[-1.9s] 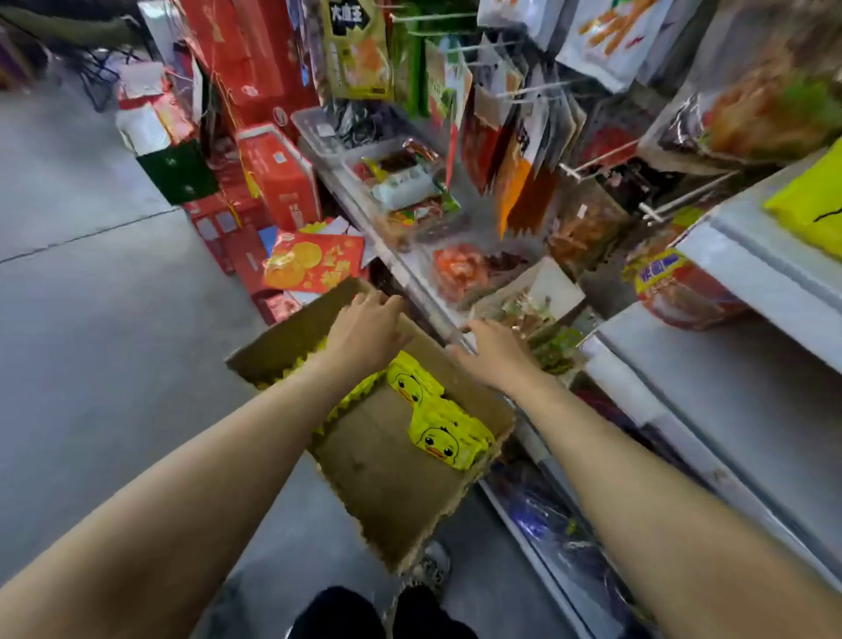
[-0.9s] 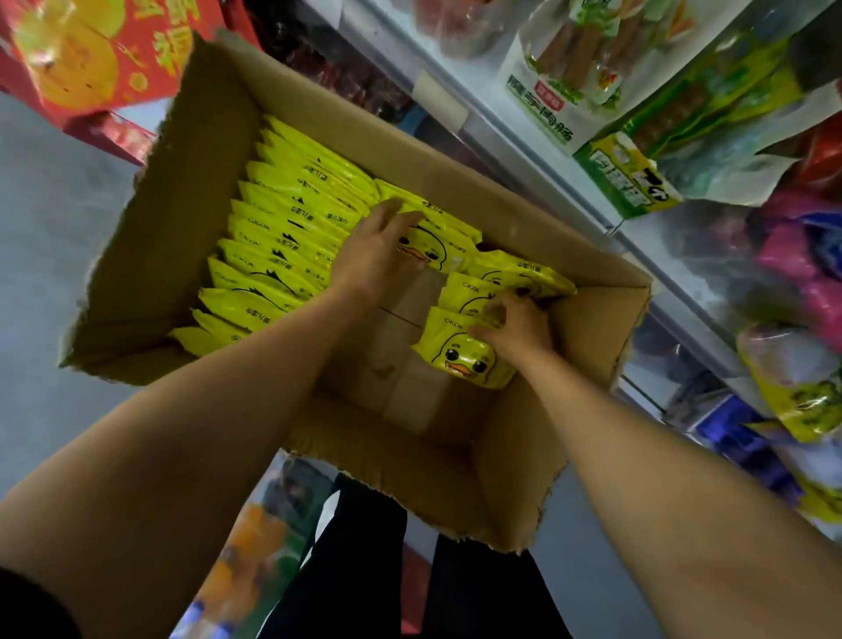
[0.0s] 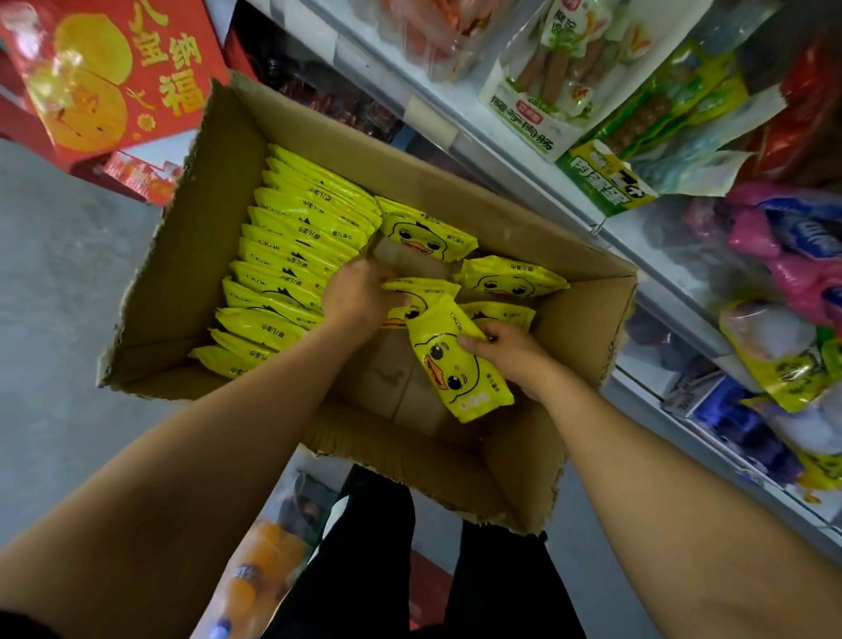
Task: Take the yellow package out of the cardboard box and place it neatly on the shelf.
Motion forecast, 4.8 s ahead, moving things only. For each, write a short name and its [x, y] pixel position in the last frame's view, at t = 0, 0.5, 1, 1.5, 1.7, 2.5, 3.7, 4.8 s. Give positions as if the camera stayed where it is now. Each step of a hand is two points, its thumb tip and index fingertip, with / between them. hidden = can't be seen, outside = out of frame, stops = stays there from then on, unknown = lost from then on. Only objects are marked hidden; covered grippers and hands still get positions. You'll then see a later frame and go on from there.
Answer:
yellow duck wipes pack: [458, 361] [522, 350] outside hidden hidden hidden hidden hidden
yellow duck wipes pack: [413, 302] [431, 323] [832, 579] outside hidden hidden hidden hidden
left hand: [410, 296]/[393, 271] [438, 315]/[412, 317] outside/[824, 557] unknown
right hand: [456, 340]/[457, 337] [547, 325]/[531, 335] outside unknown

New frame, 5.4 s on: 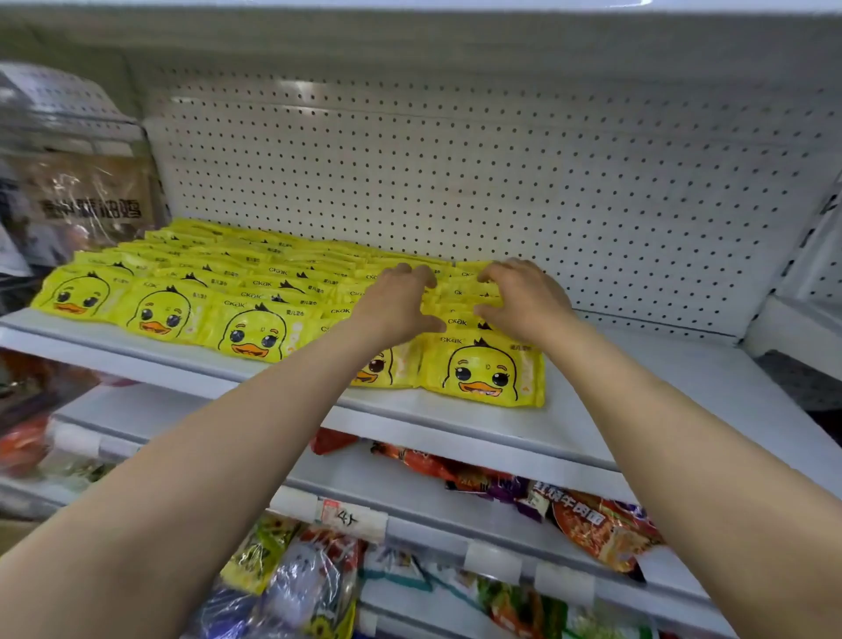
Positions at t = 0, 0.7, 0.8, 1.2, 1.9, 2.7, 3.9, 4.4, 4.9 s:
yellow duck wipes pack: hidden hidden outside outside outside outside outside outside [189, 510]
yellow duck wipes pack: hidden outside outside outside outside outside outside [48, 578] [320, 524]
left hand: [445, 329]/[430, 284] outside outside outside outside outside outside outside [150, 537]/[179, 504]
right hand: [474, 306]/[480, 276] [16, 288]/[58, 246] outside outside outside outside/[40, 621] outside [45, 571]/[66, 563] [295, 533]/[340, 506]

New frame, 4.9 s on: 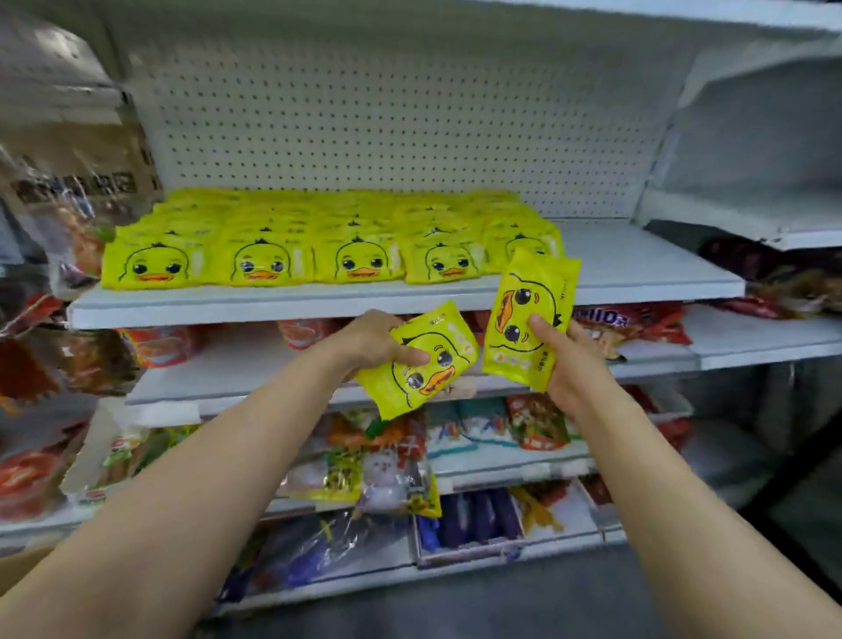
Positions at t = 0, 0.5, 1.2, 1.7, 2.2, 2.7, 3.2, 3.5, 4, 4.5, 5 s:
yellow duck wipes pack: [418, 360] [528, 279] [578, 203] [545, 217] [542, 215] [546, 214] [556, 203] hidden hidden hidden hidden
yellow duck wipes pack: [530, 319] [640, 231] [662, 165] [633, 175] [617, 178] [619, 178] [589, 205] [561, 215] [549, 214] [569, 207] [569, 207]
left hand: [429, 362]/[418, 353] [548, 275]/[527, 241] [587, 204]/[575, 195] [555, 213]/[542, 196] [549, 214]/[544, 191] [546, 213]/[546, 187] [588, 188]/[585, 163] [549, 210]/[546, 197] [536, 206]/[530, 195] [540, 195]/[527, 176] [497, 199]/[475, 179]
right hand: [527, 322]/[528, 314] [638, 228]/[636, 230] [663, 166]/[660, 165] [634, 177]/[631, 175] [618, 180]/[615, 178] [620, 180]/[616, 178] [585, 205]/[587, 194] [558, 217]/[553, 203] [553, 215]/[556, 197] [563, 184]/[559, 171] [515, 200]/[503, 177]

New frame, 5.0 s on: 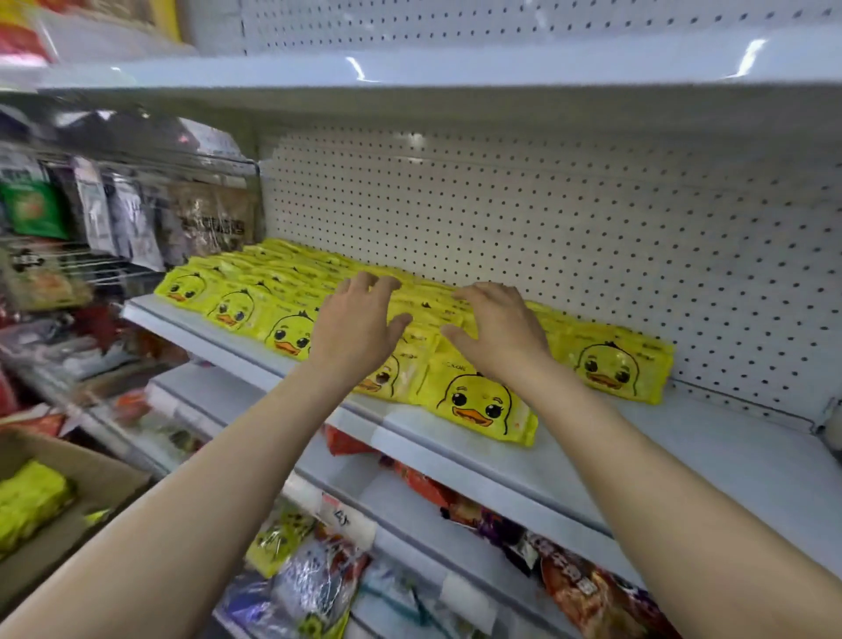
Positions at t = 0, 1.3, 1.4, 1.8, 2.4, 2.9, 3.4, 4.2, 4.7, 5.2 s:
yellow duck wipes pack: hidden [58, 490] [58, 490] [84, 504] [61, 546] [43, 543] [47, 528] [89, 510] [247, 552] [538, 512]
yellow duck wipes pack: hidden hidden hidden hidden outside outside outside [1, 494] [115, 508] [321, 510]
left hand: [408, 315]/[393, 284] outside outside [27, 520]/[26, 516] outside outside outside [16, 492]/[46, 488] [168, 472]/[184, 491] [323, 509]/[384, 476]
right hand: [445, 324]/[456, 291] [1, 415]/[30, 402] [20, 433]/[48, 422] [75, 507]/[104, 498] [64, 531]/[66, 535] [49, 524]/[51, 530] [59, 507]/[61, 512] [108, 487]/[101, 497] [260, 519]/[245, 533] [500, 474]/[573, 526]

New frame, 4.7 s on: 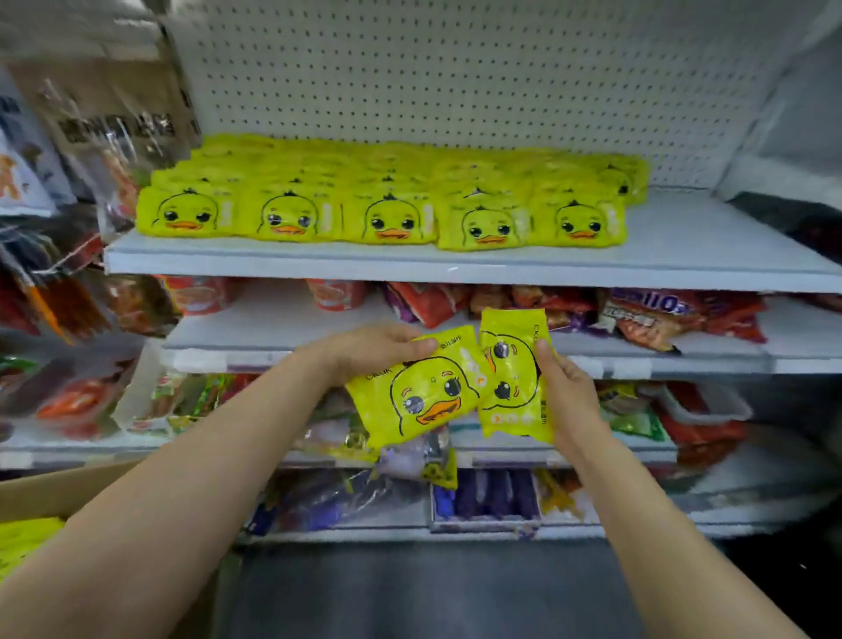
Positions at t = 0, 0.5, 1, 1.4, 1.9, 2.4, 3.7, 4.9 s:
yellow duck wipes pack: [514, 374] [704, 251] [736, 187] [745, 152] [719, 148] [718, 152] [649, 182] [690, 176]
yellow duck wipes pack: [418, 387] [596, 303] [646, 202] [659, 176] [621, 188] [619, 186] hidden hidden
left hand: [433, 346]/[441, 360] [603, 299]/[588, 281] [649, 206]/[647, 205] [663, 179]/[649, 176] [625, 189]/[613, 172] [617, 189]/[609, 164] [615, 189]/[607, 174] [469, 180]/[445, 144]
right hand: [532, 341]/[515, 360] [752, 209]/[713, 255] [753, 165]/[737, 179] [735, 162]/[727, 154] [711, 157]/[702, 156] [711, 161]/[701, 159] [624, 192]/[621, 170] [508, 162]/[501, 132]

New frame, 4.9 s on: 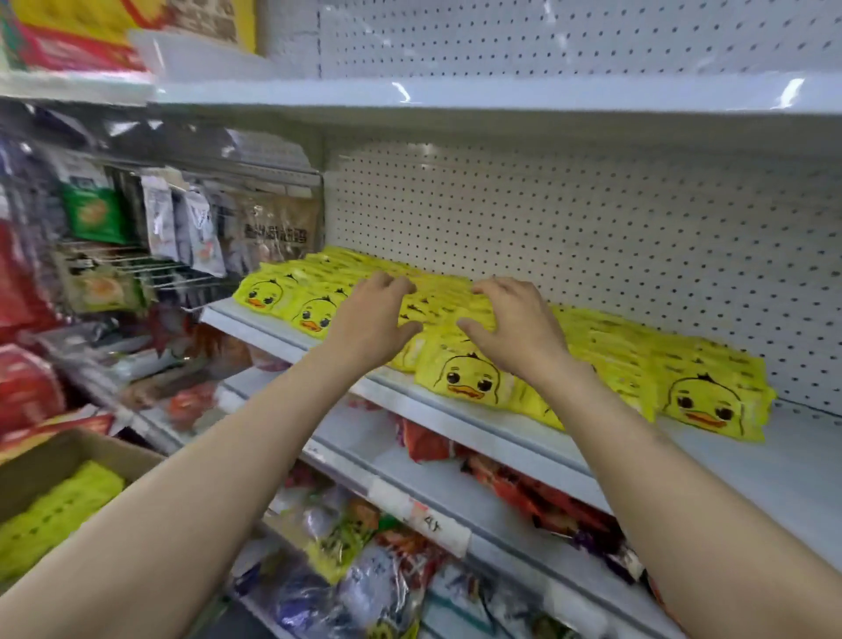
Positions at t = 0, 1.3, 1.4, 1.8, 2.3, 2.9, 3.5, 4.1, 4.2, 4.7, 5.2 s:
yellow duck wipes pack: hidden hidden hidden hidden [20, 533] [19, 550] [55, 558] [95, 510] [105, 500] [207, 514] [416, 538]
yellow duck wipes pack: hidden hidden hidden hidden [8, 546] [1, 555] outside [26, 526] [34, 517] [104, 523] [280, 515]
left hand: [419, 326]/[410, 288] [12, 350]/[9, 339] [18, 362]/[17, 351] [28, 460]/[38, 451] outside outside/[3, 557] outside/[9, 560] [32, 515]/[39, 516] [43, 503]/[49, 506] [93, 524]/[123, 519] [267, 522]/[292, 508]
right hand: [461, 319]/[474, 289] [38, 340]/[61, 329] [45, 355]/[68, 343] [57, 454]/[78, 449] [12, 536]/[23, 540] [12, 559]/[28, 550] [74, 550]/[80, 543] [96, 506]/[105, 509] [102, 499]/[112, 500] [190, 514]/[219, 513] [388, 547]/[437, 531]

